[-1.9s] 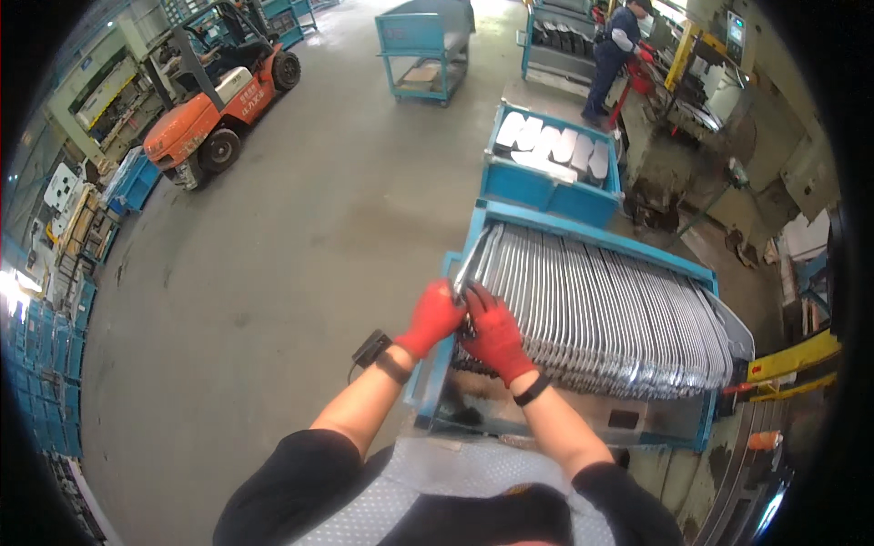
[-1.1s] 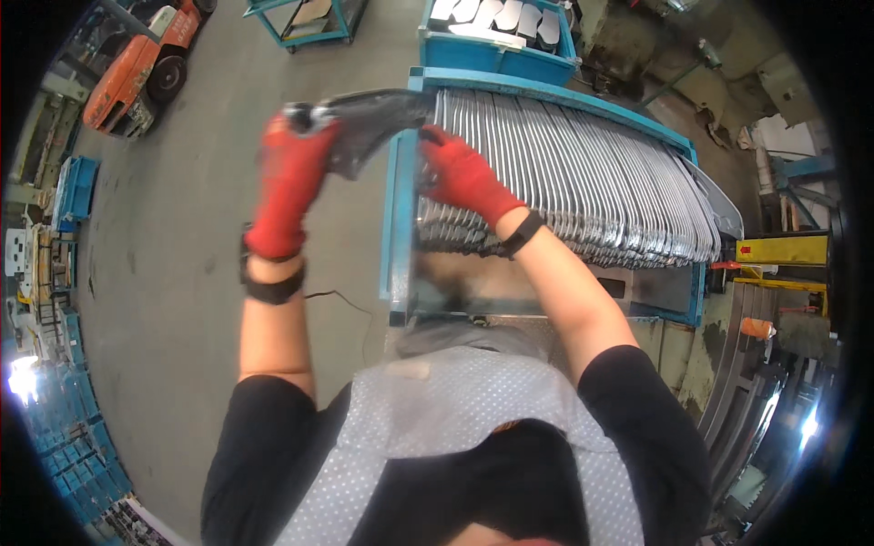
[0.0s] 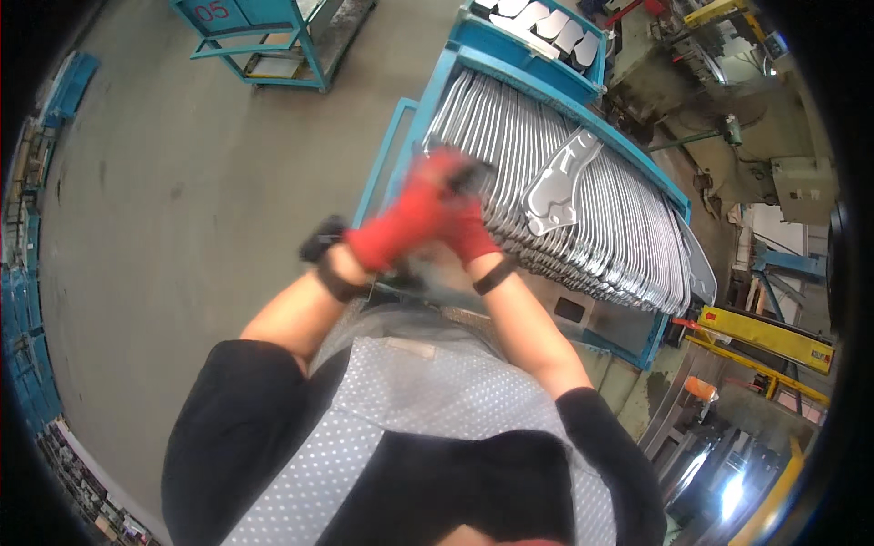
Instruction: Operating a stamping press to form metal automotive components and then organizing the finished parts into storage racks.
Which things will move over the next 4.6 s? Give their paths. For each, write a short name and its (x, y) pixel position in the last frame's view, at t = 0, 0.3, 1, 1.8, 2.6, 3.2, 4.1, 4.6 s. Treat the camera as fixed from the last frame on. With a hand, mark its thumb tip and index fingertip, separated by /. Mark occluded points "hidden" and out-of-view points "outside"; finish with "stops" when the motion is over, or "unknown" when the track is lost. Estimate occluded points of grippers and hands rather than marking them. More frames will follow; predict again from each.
stamped metal bracket: (464, 177) (424, 163) (437, 151) hidden hidden hidden hidden hidden
left hand: (466, 189)/(465, 159) (420, 182)/(427, 156) (431, 170)/(426, 154) (416, 159)/(421, 152) (418, 167)/(417, 146) (431, 174)/(426, 157) (425, 186)/(424, 182) (423, 173)/(418, 152)
right hand: (418, 195)/(423, 155) (424, 200)/(439, 134) (425, 213)/(449, 150) (412, 210)/(434, 147) (436, 176)/(443, 128) (428, 121)/(426, 114) (432, 212)/(438, 157) (442, 191)/(442, 152)

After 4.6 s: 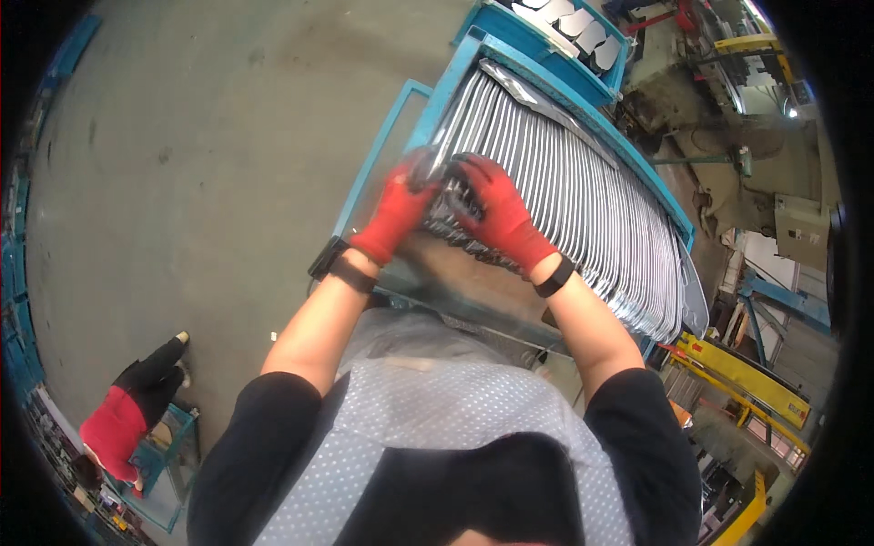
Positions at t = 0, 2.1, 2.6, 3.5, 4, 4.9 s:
stamped metal bracket: (537, 102) (537, 102) (529, 91) outside (479, 184) (554, 168)
left hand: (432, 178)/(430, 153) (460, 205)/(440, 167) (459, 210)/(442, 167) (470, 199)/(448, 164) (470, 193)/(456, 169) (470, 184)/(449, 164)
right hand: (452, 204)/(458, 161) (457, 126)/(460, 125) (538, 108)/(544, 84) (564, 14)/outside (454, 142)/(439, 145) (561, 216)/(564, 200)

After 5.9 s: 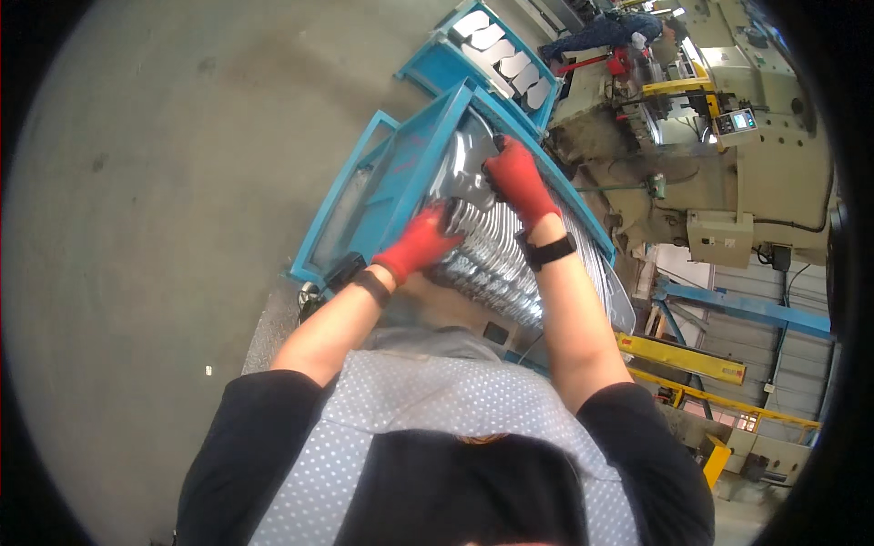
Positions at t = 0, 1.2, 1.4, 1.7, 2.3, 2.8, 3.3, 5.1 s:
stamped metal bracket: (474, 161) (441, 187) (440, 183) (446, 176) (459, 169) (460, 158) (458, 161) (425, 179)
left hand: (463, 234)/(453, 201) (443, 246)/(431, 224) (438, 240)/(427, 213) (437, 236)/(423, 205) (438, 208)/(444, 178) (434, 186)/(431, 165) (421, 193)/(420, 170) (419, 209)/(422, 190)
right hand: (490, 162)/(489, 154) (452, 175)/(457, 167) (451, 167)/(456, 160) (449, 170)/(467, 154) (455, 278)/(475, 251) (442, 305)/(452, 287) (480, 226)/(494, 205) (437, 149)/(435, 136)

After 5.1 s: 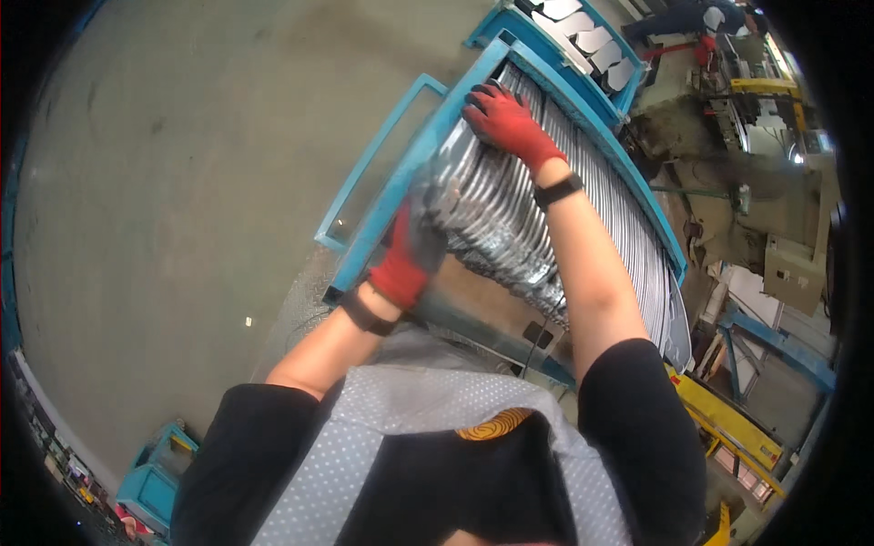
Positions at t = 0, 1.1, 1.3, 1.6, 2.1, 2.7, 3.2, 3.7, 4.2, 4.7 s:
stamped metal bracket: (448, 153) (492, 118) (498, 105) (503, 108) (508, 104) (502, 110) (494, 149) (494, 149) hidden hidden
left hand: (422, 190)/(434, 166) (468, 175)/(454, 146) (477, 142)/(451, 136) (482, 127)/(455, 123) (490, 108)/(462, 106) (484, 111)/(456, 106) (413, 132)/(424, 123) (350, 279)/(341, 281) (450, 332)/(440, 326) (496, 391)/(497, 383)
right hand: (466, 118)/(469, 103) (443, 227)/(477, 165) (442, 217)/(475, 162) (435, 207)/(472, 155) (415, 221)/(460, 160) (436, 205)/(453, 163) (437, 348)/(453, 326) (420, 428)/(420, 421) (433, 459)/(434, 455) (385, 480)/(376, 474)

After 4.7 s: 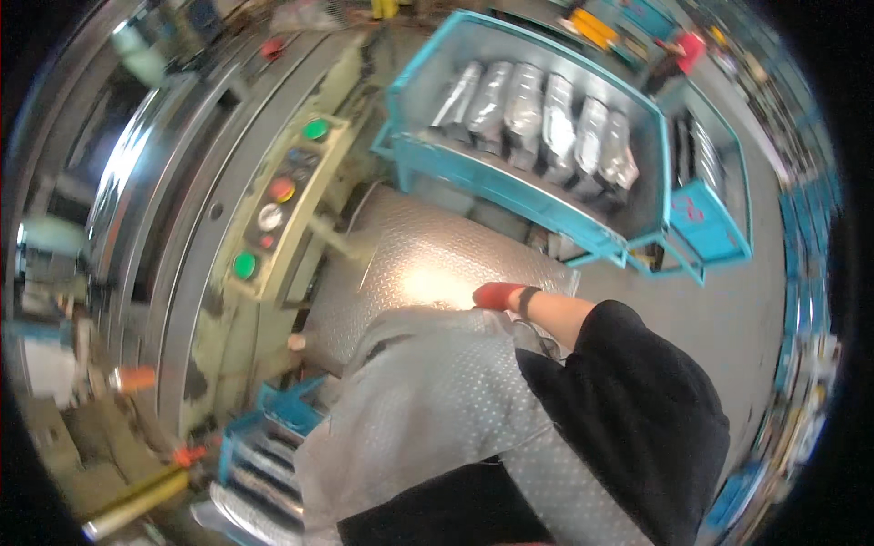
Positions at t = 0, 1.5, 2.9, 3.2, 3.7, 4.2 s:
left hand: (341, 396)/(343, 403) (408, 167)/(407, 173) (612, 164)/(599, 161) (613, 179)/(609, 186) (617, 180)/(612, 191) (628, 163)/(620, 174)
right hand: (474, 311)/(480, 306) (571, 224)/(571, 229) (620, 195)/(616, 203) (615, 193)/(627, 202) (611, 193)/(619, 203) (622, 183)/(626, 197)

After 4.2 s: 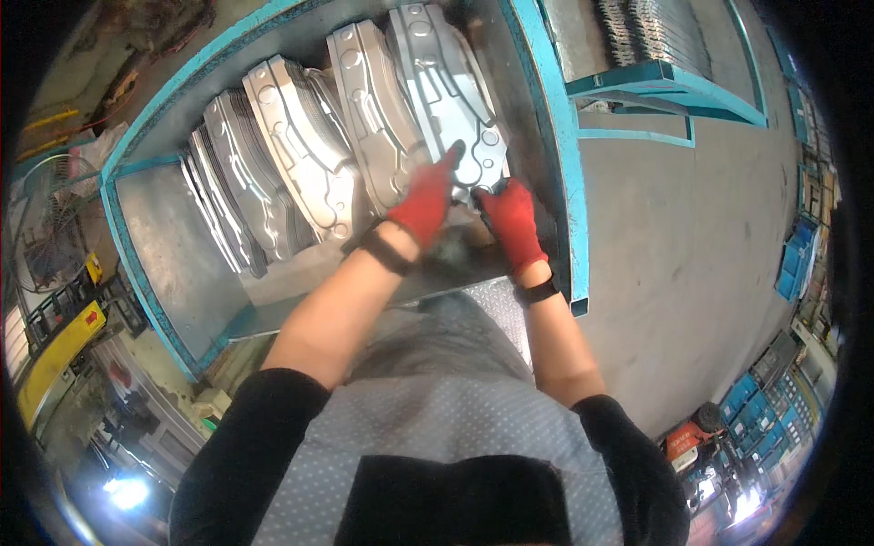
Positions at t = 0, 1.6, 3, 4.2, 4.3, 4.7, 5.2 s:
stack of curved metal panels: (448, 98) (323, 303) (196, 442) (195, 445) (189, 448) stops
left hand: (460, 147)/(460, 164) (312, 393)/(300, 359) (218, 472)/(220, 469) (229, 460)/(230, 459) (225, 458)/(230, 454) (230, 413)/(217, 403) (373, 293)/(377, 282)
right hand: (471, 188)/(496, 190) (377, 295)/(366, 273) (163, 413)/(143, 401) (145, 395)/(141, 383) (146, 408)/(136, 395) (294, 363)/(287, 344) (490, 221)/(503, 215)

